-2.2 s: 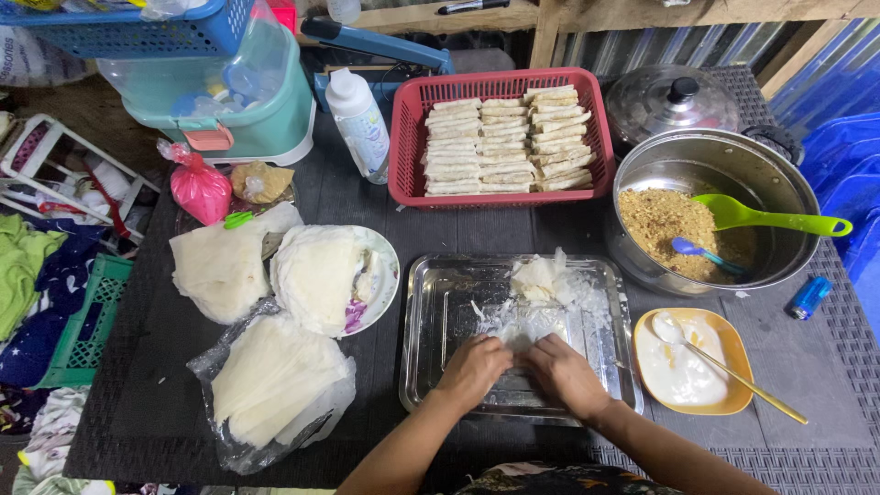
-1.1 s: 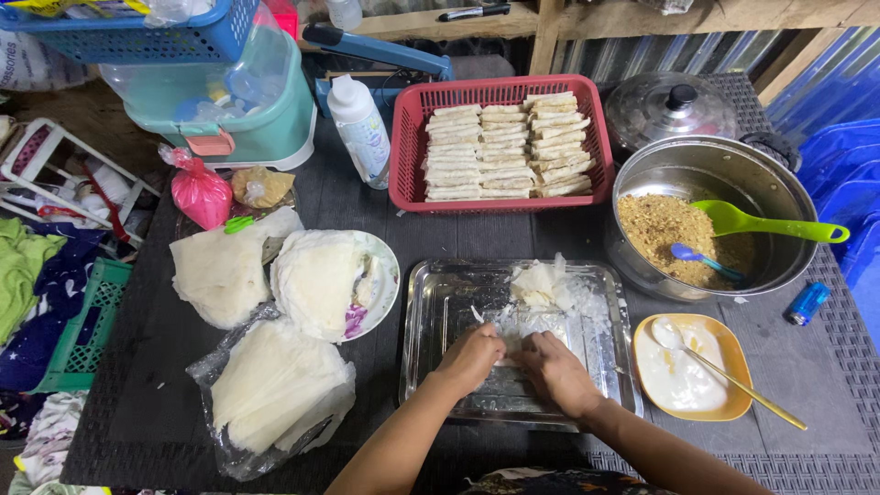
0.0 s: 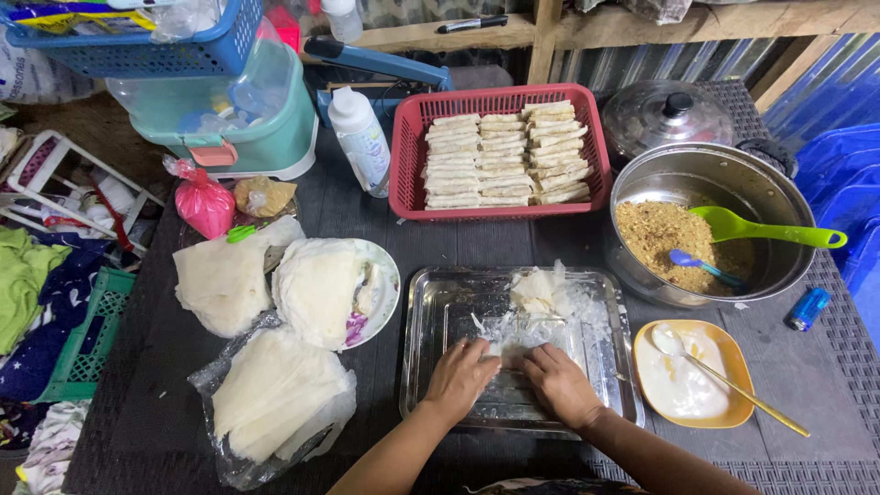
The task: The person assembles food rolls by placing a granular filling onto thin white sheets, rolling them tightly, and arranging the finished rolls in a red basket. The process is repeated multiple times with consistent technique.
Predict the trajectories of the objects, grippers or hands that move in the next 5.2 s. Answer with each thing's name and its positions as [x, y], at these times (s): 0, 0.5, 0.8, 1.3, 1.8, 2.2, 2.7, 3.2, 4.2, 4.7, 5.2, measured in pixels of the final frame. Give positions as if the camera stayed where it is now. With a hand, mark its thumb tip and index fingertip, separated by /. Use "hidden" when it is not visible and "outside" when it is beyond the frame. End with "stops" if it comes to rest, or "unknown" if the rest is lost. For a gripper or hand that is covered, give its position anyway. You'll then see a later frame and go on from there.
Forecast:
left hand: [492, 370]/[494, 363] [495, 372]/[498, 363] [494, 369]/[499, 363] [493, 348]/[495, 353] [491, 358]/[498, 355] [488, 356]/[498, 351] [489, 352]/[501, 349] [488, 353]/[502, 349] [492, 354]/[501, 352] [497, 347]/[498, 346] [496, 346]/[503, 343]
right hand: [534, 378]/[520, 358] [532, 377]/[520, 359] [525, 377]/[517, 356] [528, 370]/[518, 352] [523, 370]/[512, 351] [530, 367]/[519, 350] [530, 365]/[528, 346] [540, 366]/[551, 354] [533, 363]/[525, 346] [528, 362]/[517, 342] [533, 361]/[514, 338]

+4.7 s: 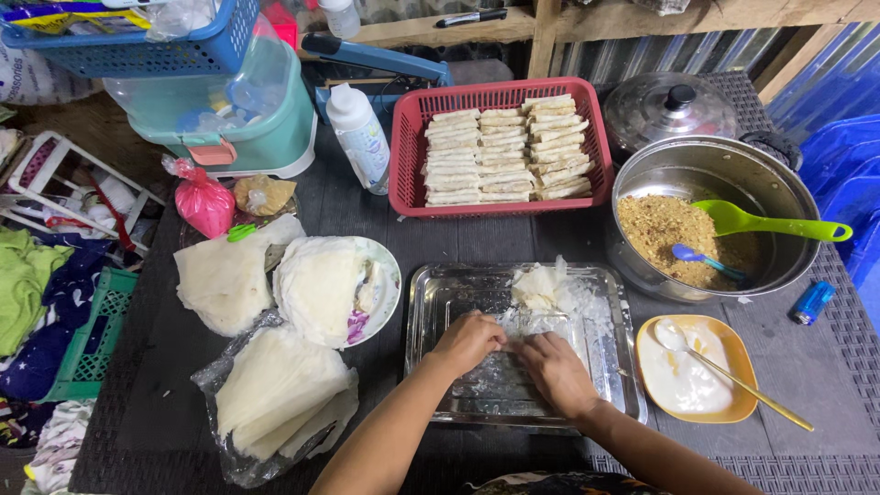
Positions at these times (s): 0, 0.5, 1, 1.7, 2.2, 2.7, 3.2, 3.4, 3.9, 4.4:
thin white spring roll wrapper: [512, 344] [513, 340] [513, 334] [507, 334] [508, 346] [522, 371] [514, 372] [498, 362] [500, 360] [511, 354]
left hand: [498, 345]/[500, 344] [497, 344]/[505, 342] [495, 339]/[499, 330] [502, 339]/[501, 324] [499, 347]/[495, 331] [505, 363]/[499, 353] [499, 362]/[495, 361] [494, 366]/[491, 357] [497, 359]/[493, 355] [506, 352]/[500, 350]
right hand: [530, 360]/[518, 340] [535, 359]/[515, 337] [531, 349]/[519, 330] [527, 354]/[520, 332] [524, 366]/[518, 355] [620, 378]/[636, 348] [574, 368]/[567, 347] [509, 366]/[507, 352] [507, 366]/[503, 347] [519, 369]/[519, 341]

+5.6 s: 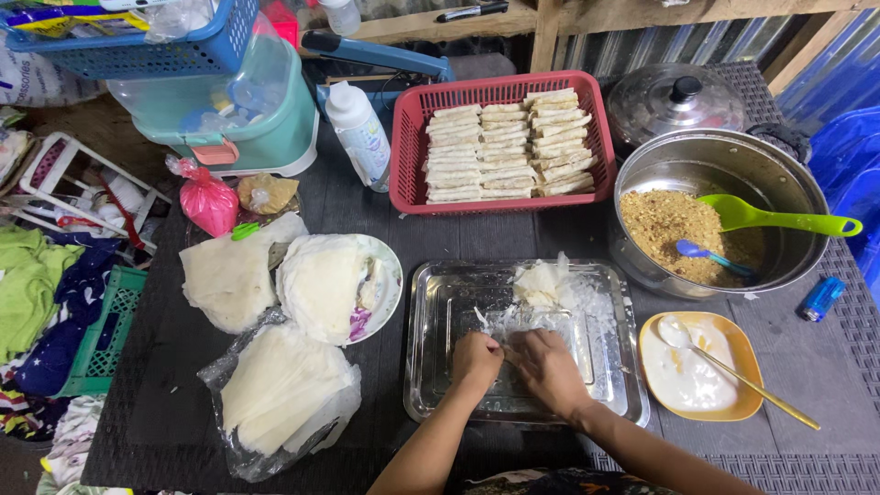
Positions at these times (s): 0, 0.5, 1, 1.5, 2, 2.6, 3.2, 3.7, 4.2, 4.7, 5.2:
thin white spring roll wrapper: [507, 352] [512, 357] [505, 353] [513, 356] [509, 348] [510, 352] [520, 330] [544, 313] [594, 260] [638, 223] [651, 209]
left hand: [500, 349]/[497, 349] [502, 350]/[499, 350] [500, 350]/[497, 349] [492, 344]/[491, 346] [513, 358]/[507, 338] [515, 359]/[511, 349] [492, 332]/[494, 333] [514, 312]/[513, 313] [573, 251]/[572, 252] [613, 208]/[611, 209] [639, 193]/[634, 196]
right hand: [521, 365]/[513, 339] [521, 370]/[515, 348] [515, 368]/[507, 350] [523, 376]/[524, 358] [526, 366]/[529, 336] [530, 369]/[527, 334] [648, 393]/[666, 358] [640, 408]/[644, 386] [627, 273]/[624, 267] [673, 221]/[660, 221] [672, 216]/[672, 213]

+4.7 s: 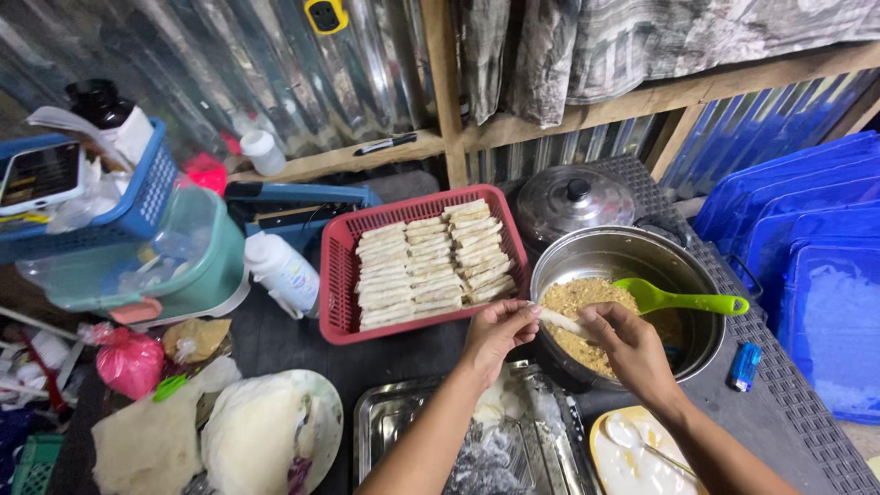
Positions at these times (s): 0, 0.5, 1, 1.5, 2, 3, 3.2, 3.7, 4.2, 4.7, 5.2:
thin white spring roll wrapper: [560, 320] [571, 294] [583, 281] [596, 280] [576, 284] [564, 277] [567, 274] [564, 273] [560, 260] [558, 268] [558, 278]
green plastic serving spoon: [678, 301] [678, 301] [678, 301] [678, 301] [663, 302] [655, 295] [652, 303] [648, 293] [634, 301] [650, 305] [632, 286]
left hand: [534, 310]/[534, 309] [555, 292]/[553, 293] [575, 292]/[553, 271] [599, 303]/[592, 282] [570, 275]/[566, 287] [551, 255]/[556, 261] [548, 254]/[563, 257] [545, 252]/[551, 257] [541, 248]/[541, 255] [537, 251]/[540, 258] [540, 256]/[544, 263]
right hand: [589, 317]/[580, 316] [589, 311]/[590, 306] [604, 294]/[603, 284] [618, 286]/[616, 276] [681, 309]/[675, 297] [673, 326]/[666, 311] [662, 323]/[656, 310] [665, 324]/[655, 306] [657, 334]/[645, 315] [664, 333]/[656, 317] [651, 318]/[642, 302]

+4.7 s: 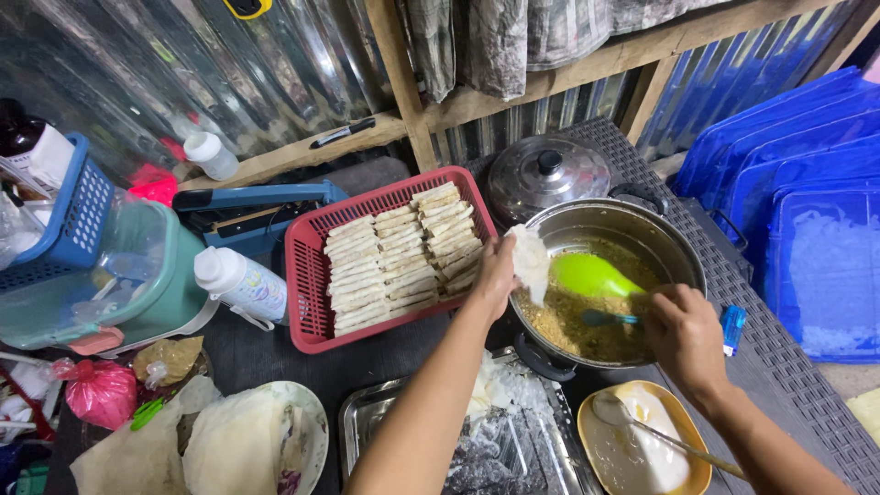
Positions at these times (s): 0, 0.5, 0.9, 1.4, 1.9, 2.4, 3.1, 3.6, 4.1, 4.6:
thin white spring roll wrapper: [529, 261] [529, 272] [514, 342] [329, 420] [389, 401] [386, 415] stops
thin white spring roll wrapper: hidden hidden hidden hidden hidden [249, 433] [255, 429] [231, 457] [425, 453] [496, 460]
green plastic serving spoon: [630, 289] [609, 271] [607, 298] [581, 352] stops
left hand: [513, 237]/[517, 242] [515, 242]/[520, 249] [479, 323]/[487, 322] [279, 412]/[310, 398] [375, 375]/[376, 379] [242, 439]/[229, 430] [244, 438]/[232, 432] [221, 431]/[208, 424] [423, 458]/[410, 404] [456, 467]/[464, 466]
right hand: [646, 313]/[638, 297] [633, 299]/[622, 283] [622, 311]/[628, 283] [485, 375]/[480, 349] [473, 398]/[467, 375] [456, 423]/[449, 401] [451, 441]/[444, 418] [451, 448]/[444, 426] [431, 454]/[428, 408] [523, 449]/[522, 425]

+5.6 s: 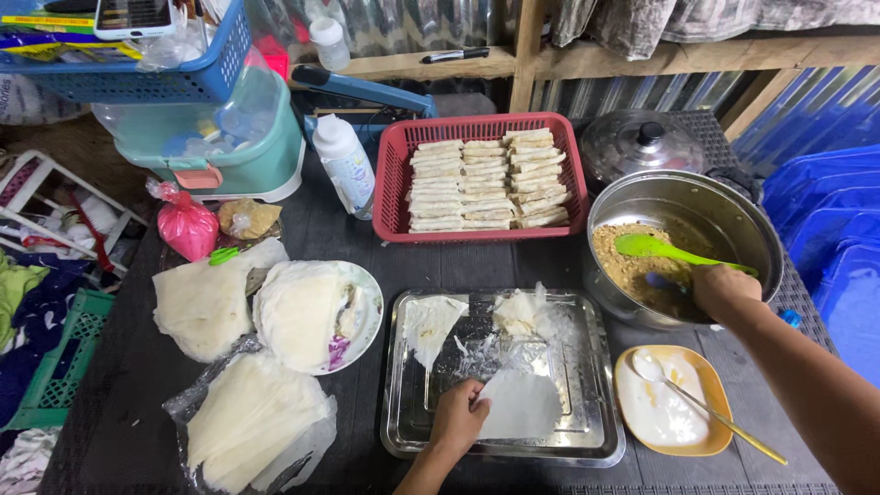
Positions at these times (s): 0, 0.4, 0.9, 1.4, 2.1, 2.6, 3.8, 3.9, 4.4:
small blue spoon: [677, 283] [674, 274] [670, 285] [676, 290] [526, 406] [507, 417] [501, 411] [495, 414] [523, 416]
left hand: [489, 400]/[483, 394] [488, 399]/[483, 391] [489, 402]/[483, 392] [488, 431]/[473, 383] [473, 436]/[470, 435] stops
right hand: [704, 280]/[704, 283] [678, 289]/[693, 282] [697, 287]/[684, 287] [698, 287]/[695, 285] [554, 406]/[550, 399] [544, 440]/[529, 410] [538, 434]/[527, 406] [532, 438]/[521, 410] [567, 441]/[555, 417]

